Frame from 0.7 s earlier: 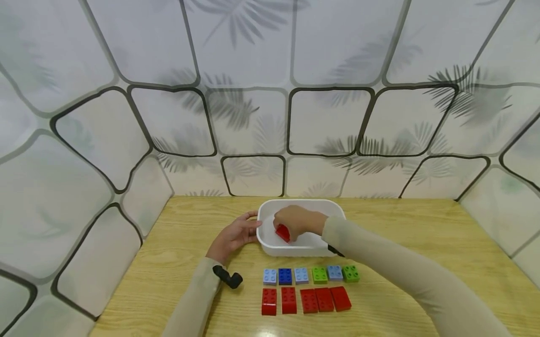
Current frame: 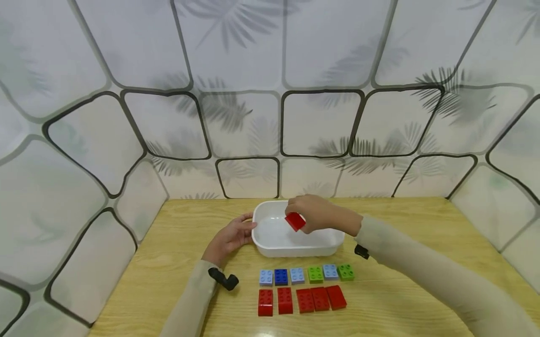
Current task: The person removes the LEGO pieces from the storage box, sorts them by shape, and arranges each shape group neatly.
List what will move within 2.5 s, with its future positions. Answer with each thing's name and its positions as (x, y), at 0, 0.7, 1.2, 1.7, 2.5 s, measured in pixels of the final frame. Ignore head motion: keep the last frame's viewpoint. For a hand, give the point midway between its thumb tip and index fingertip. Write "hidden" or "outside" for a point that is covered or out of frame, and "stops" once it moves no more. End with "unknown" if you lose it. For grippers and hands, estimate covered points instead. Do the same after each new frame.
red LEGO brick: (295, 221) (332, 247) (349, 272) (357, 290) (355, 296)
right hand: (294, 223) (331, 248) (348, 274) (354, 292) (351, 296)

